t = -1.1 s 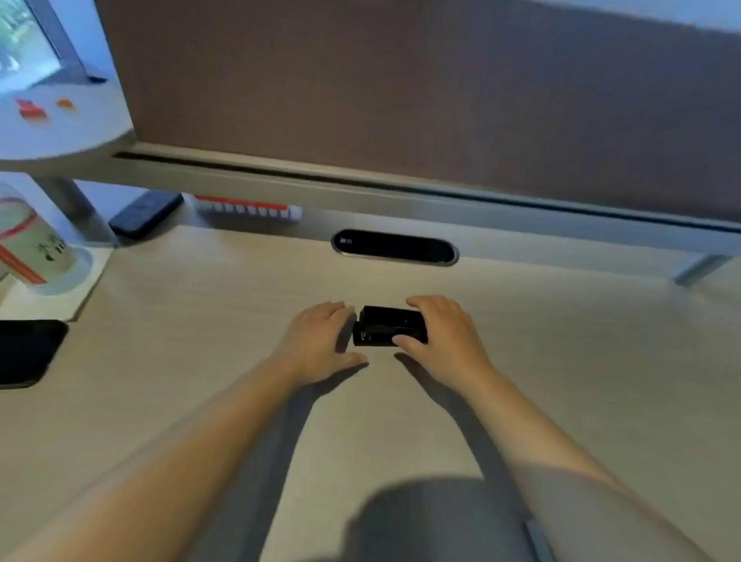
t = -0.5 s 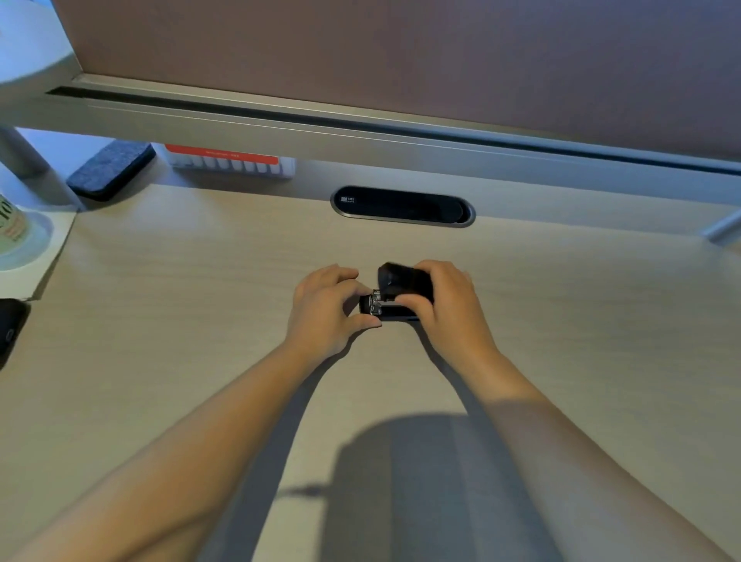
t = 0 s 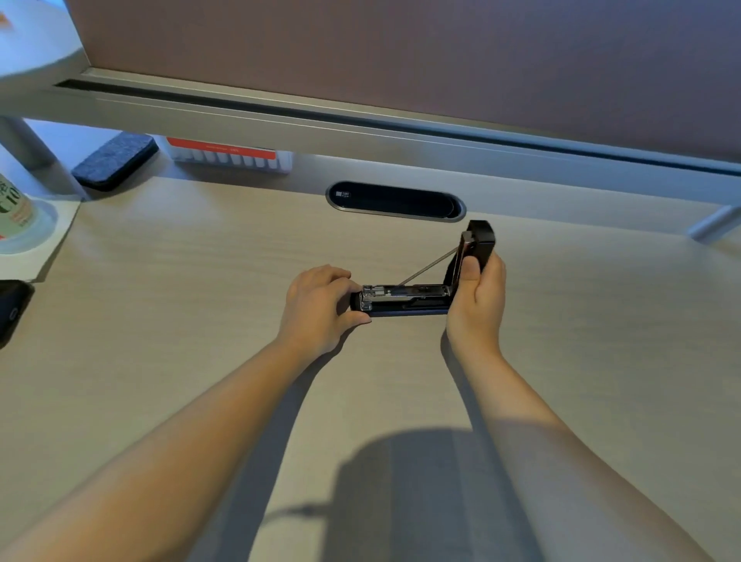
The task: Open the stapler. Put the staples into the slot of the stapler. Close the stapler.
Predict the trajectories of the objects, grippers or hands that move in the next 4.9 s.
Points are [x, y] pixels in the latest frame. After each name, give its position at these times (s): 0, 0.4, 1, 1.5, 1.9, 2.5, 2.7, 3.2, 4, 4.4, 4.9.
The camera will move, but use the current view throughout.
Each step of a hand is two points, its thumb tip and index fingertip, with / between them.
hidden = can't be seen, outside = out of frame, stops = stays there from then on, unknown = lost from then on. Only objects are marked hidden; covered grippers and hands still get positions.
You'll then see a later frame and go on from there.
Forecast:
black stapler: [423, 294] [435, 303] [472, 389] [483, 458] [467, 547] [464, 560] [464, 559] [466, 561] [462, 534] [467, 544] [471, 559]
silver strip of staples: [548, 504] [548, 504] [536, 531] [523, 559] outside outside outside outside outside stops
left hand: [368, 315]/[357, 288] [366, 325]/[355, 299] [391, 407]/[377, 379] [396, 477]/[378, 437] outside/[377, 504] outside/[385, 517] outside/[384, 516] outside/[385, 517] [383, 549]/[380, 492] [367, 537]/[364, 483] [366, 532]/[363, 479]
right hand: [470, 254]/[460, 248] [524, 278]/[509, 274] [512, 496]/[542, 443] [538, 557]/[528, 529] outside/[444, 534] [445, 559]/[437, 526] [453, 561]/[443, 523] outside/[433, 533] outside/[442, 531] outside/[565, 543] outside/[631, 545]

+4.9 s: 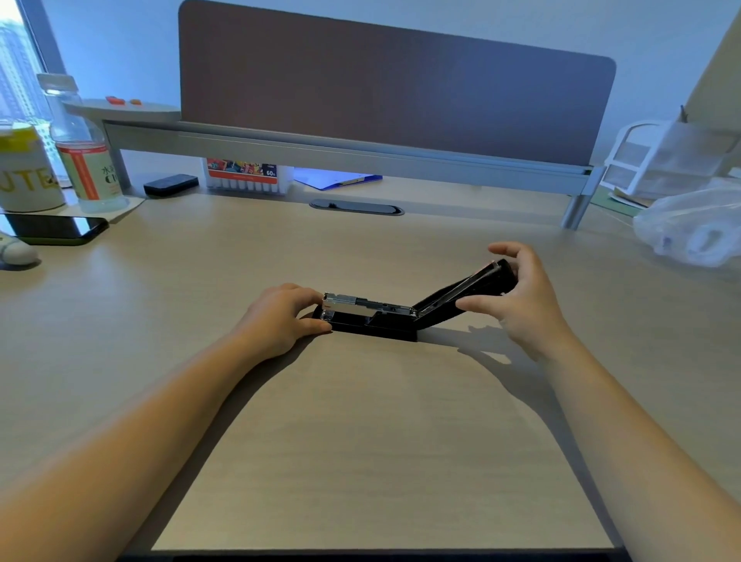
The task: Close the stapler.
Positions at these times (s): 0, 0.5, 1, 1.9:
black stapler: [403, 317] [370, 306] stops
left hand: [330, 319]/[329, 298] [332, 322]/[330, 303] [345, 287]/[334, 298] [339, 325]/[327, 313]
right hand: [453, 300]/[479, 248] [367, 290]/[369, 252] [375, 320]/[388, 278] [397, 331]/[405, 302]

